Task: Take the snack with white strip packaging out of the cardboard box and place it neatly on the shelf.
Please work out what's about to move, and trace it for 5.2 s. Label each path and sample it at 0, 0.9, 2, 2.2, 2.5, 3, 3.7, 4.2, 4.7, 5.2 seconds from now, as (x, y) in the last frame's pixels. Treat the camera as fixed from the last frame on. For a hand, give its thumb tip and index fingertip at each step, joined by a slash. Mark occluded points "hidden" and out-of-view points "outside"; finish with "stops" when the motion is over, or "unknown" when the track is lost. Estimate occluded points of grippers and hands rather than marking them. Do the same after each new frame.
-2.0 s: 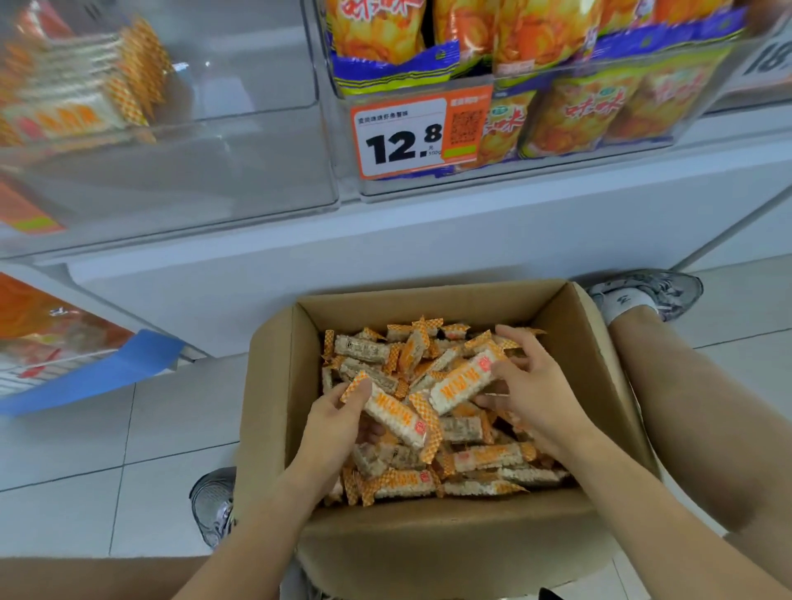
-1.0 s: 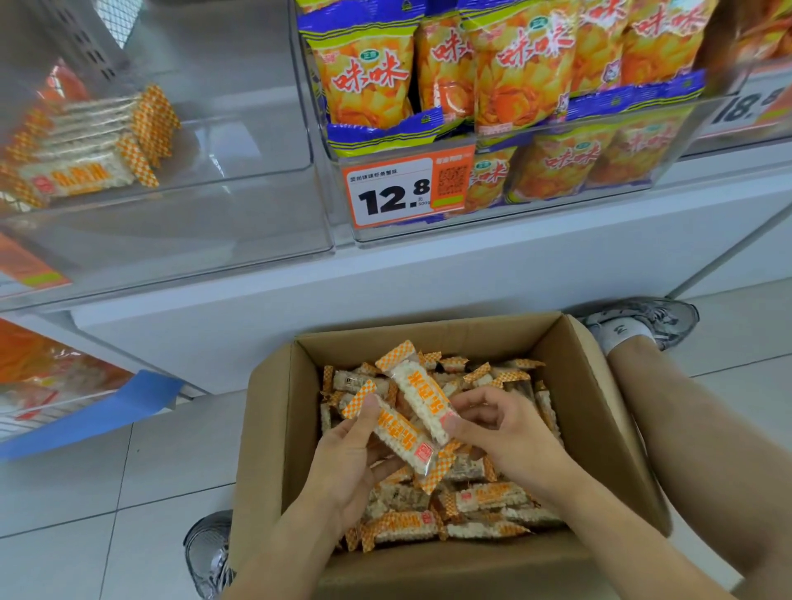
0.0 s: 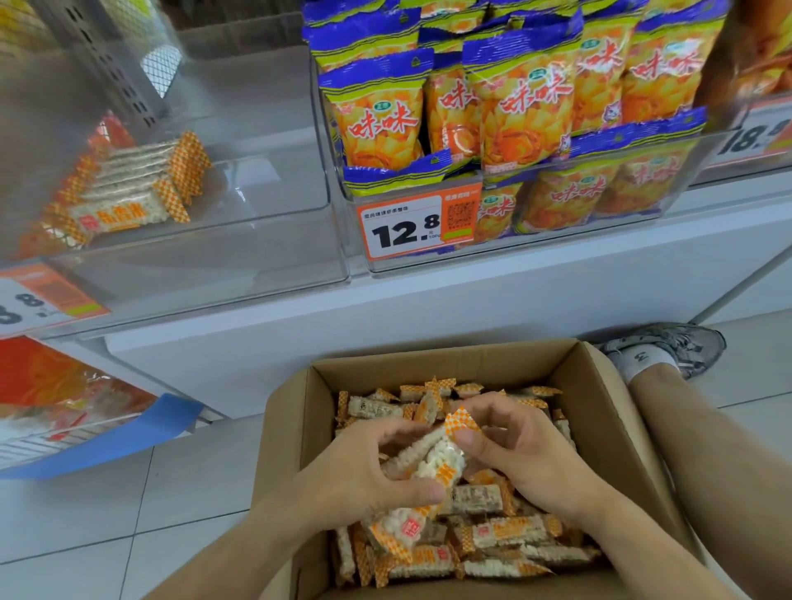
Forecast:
white snack bar with orange checkered ends: (412, 453) (213, 329) (111, 220) (105, 217) (105, 218) (95, 217) (105, 216) (105, 216) hidden hidden
white snack bar with orange checkered ends: (427, 485) (227, 357) (119, 233) (114, 230) (116, 232) (107, 233) (110, 241) stops
left hand: (449, 490)/(435, 422) (193, 349)/(228, 315) (41, 274)/(36, 262) (41, 274)/(35, 262) (41, 271)/(35, 259) (48, 272)/(37, 260) (34, 265)/(9, 243) (331, 436)/(334, 426) (371, 508)/(384, 475) (380, 474)/(381, 462)
right hand: (458, 433)/(450, 420) (269, 373)/(292, 323) (141, 234)/(145, 200) (138, 241)/(132, 199) (141, 236)/(133, 204) (130, 237)/(132, 207) (80, 180)/(73, 172) (377, 426)/(381, 426) (476, 469)/(466, 434) (480, 504)/(466, 485)

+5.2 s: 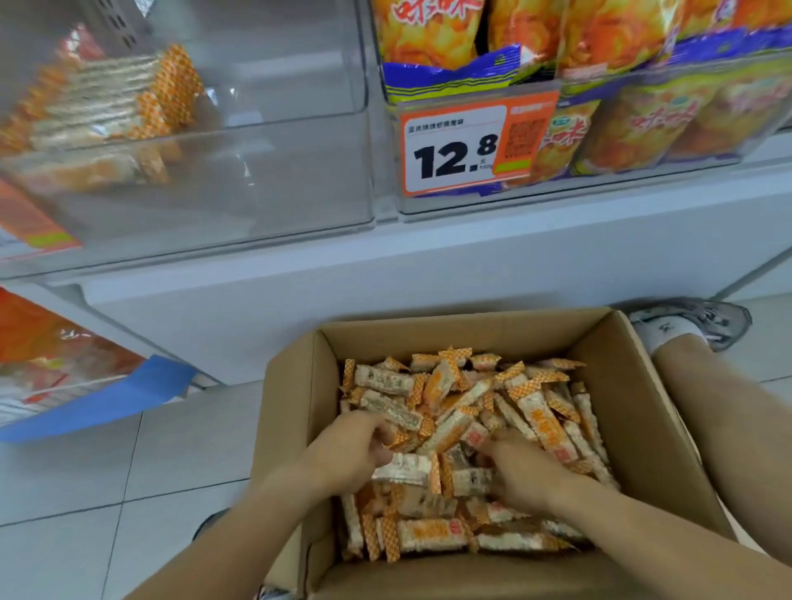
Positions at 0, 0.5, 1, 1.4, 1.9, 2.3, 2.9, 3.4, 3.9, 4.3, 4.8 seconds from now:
white snack bar with orange checkered ends: (402, 469) (418, 397) (450, 373) (441, 372) (455, 378) (453, 369) (208, 210) (28, 47) (37, 127) (58, 158) (56, 147)
white snack bar with orange checkered ends: (474, 481) (504, 409) (498, 349) (489, 354) (477, 351) (465, 358) (169, 233) (2, 58) (22, 144) (51, 169) (45, 163)
left hand: (393, 446)/(393, 434) (411, 406)/(398, 395) (431, 383)/(431, 365) (430, 385)/(409, 323) (450, 388)/(425, 334) (440, 335)/(433, 331) (170, 206)/(183, 150) outside outside outside outside
right hand: (495, 478)/(479, 459) (494, 398)/(501, 399) (508, 364)/(507, 350) (506, 383)/(508, 338) (501, 383)/(504, 345) (483, 390)/(488, 344) (275, 297)/(276, 234) (94, 83)/(90, 15) (103, 151)/(87, 112) (104, 185)/(101, 153) (115, 179)/(115, 125)

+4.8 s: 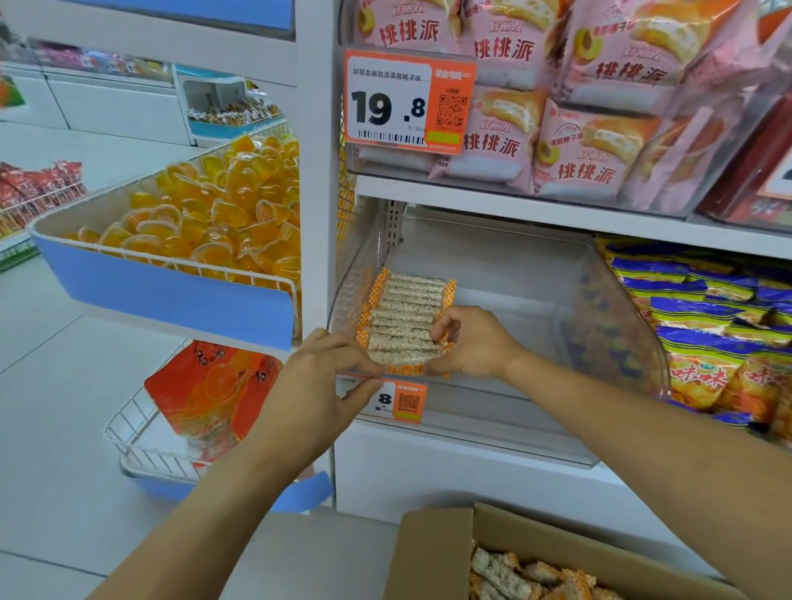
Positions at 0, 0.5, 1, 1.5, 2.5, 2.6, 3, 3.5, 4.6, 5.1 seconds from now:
left hand: (378, 384)/(384, 375) (379, 384)/(382, 376) (400, 381)/(397, 376) outside outside outside outside outside outside outside
right hand: (421, 370)/(432, 338) (420, 378)/(420, 342) (467, 328)/(472, 317) outside outside outside outside outside outside outside

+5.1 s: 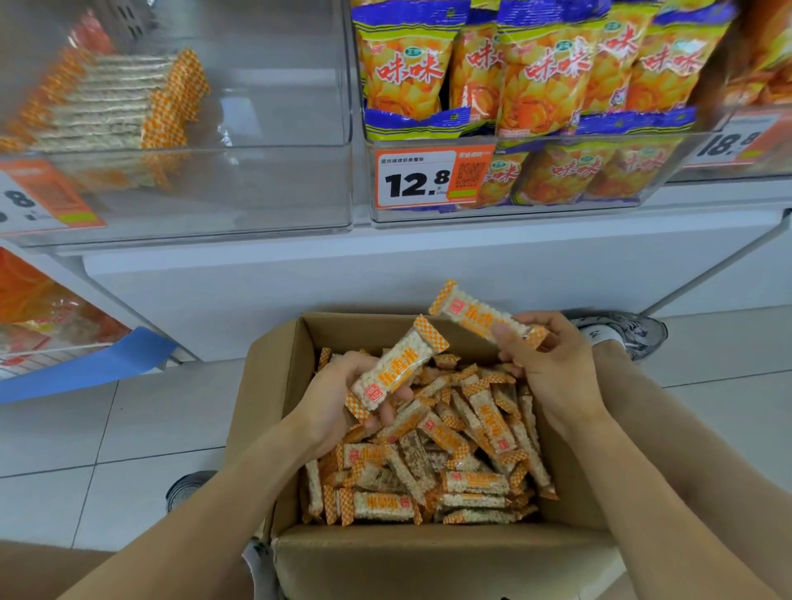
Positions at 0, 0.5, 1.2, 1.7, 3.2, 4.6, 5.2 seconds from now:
white snack bar with orange checkered ends: (396, 367) (387, 351) (233, 294) outside (62, 188) hidden hidden
white snack bar with orange checkered ends: (485, 319) (413, 352) (229, 331) outside (64, 210) hidden hidden
white snack bar with orange checkered ends: hidden hidden hidden hidden hidden (371, 410) (277, 311)
white snack bar with orange checkered ends: hidden hidden hidden hidden hidden (403, 350) (341, 301)
left hand: (376, 357)/(405, 371) (362, 312)/(387, 343) (212, 323)/(234, 281) outside (326, 388)/(324, 386) (355, 396)/(354, 400) (266, 302)/(282, 263)
right hand: (499, 325)/(513, 318) (439, 350)/(446, 328) (297, 353)/(307, 265) (113, 60)/outside (374, 346)/(370, 344) (423, 345)/(428, 348) (366, 328)/(339, 331)

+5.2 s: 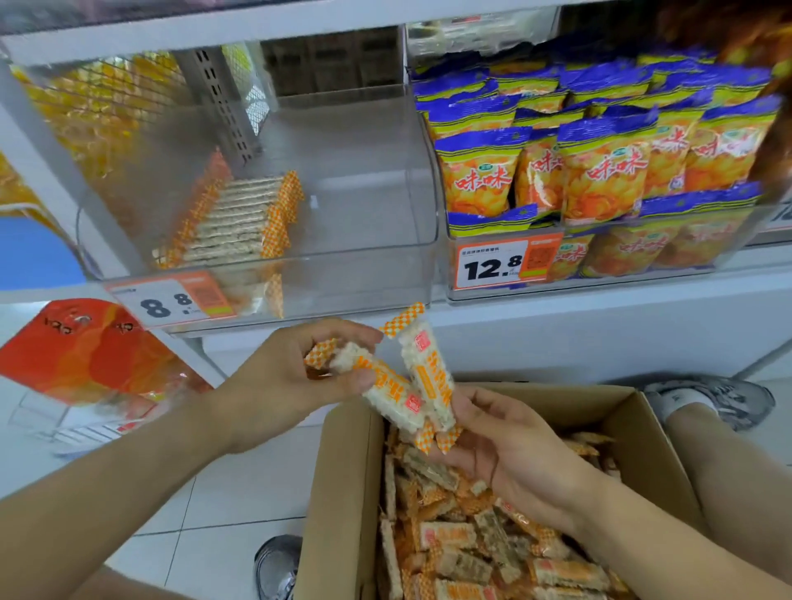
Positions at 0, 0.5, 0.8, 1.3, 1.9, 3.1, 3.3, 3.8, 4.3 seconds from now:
white snack bar with orange checkered ends: (377, 386) (289, 338) (169, 287) (141, 191) (164, 217) (215, 187) (237, 184) (346, 178) (344, 186)
white snack bar with orange checkered ends: (428, 375) (369, 324) (314, 240) (228, 222) (228, 280) hidden hidden hidden hidden
left hand: (370, 378)/(380, 342) (278, 289)/(303, 296) (174, 231)/(201, 264) (153, 195)/(123, 202) (180, 219)/(122, 221) (203, 200)/(210, 178) (228, 197)/(220, 151) (239, 237)/(245, 228) (244, 228)/(242, 226)
right hand: (454, 400)/(426, 402) (394, 335)/(394, 349) (362, 232)/(377, 225) (248, 195)/(251, 193) (249, 269)/(265, 264) (186, 115)/(192, 111) (244, 149)/(249, 142) (363, 156)/(372, 157) (359, 171)/(391, 169)

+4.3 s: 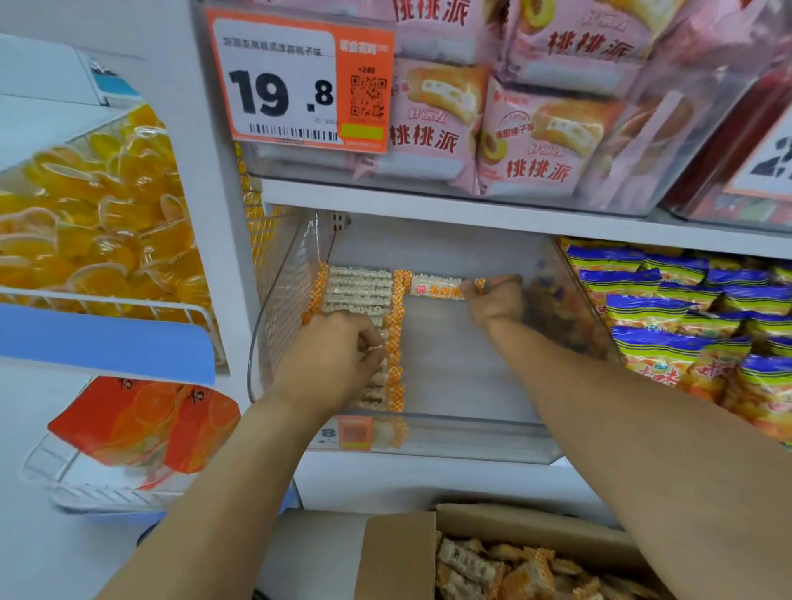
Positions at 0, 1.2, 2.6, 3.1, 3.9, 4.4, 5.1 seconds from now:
white snack bar with orange checkered ends: hidden hidden outside (523, 571) (492, 538) (524, 576) (512, 519)
white snack bar with orange checkered ends: hidden hidden outside (626, 560) (619, 544) outside (558, 550)
left hand: (382, 349)/(380, 348) outside/(492, 585) (532, 579)/outside (586, 499)/(532, 548) (525, 484)/(510, 542) (597, 567)/(546, 562) (539, 548)/(517, 519)
right hand: (464, 283)/(493, 285) outside outside/(603, 597) (605, 599)/(602, 549) (656, 570)/(633, 513) (591, 561)/(584, 541) (618, 559)/(597, 512)

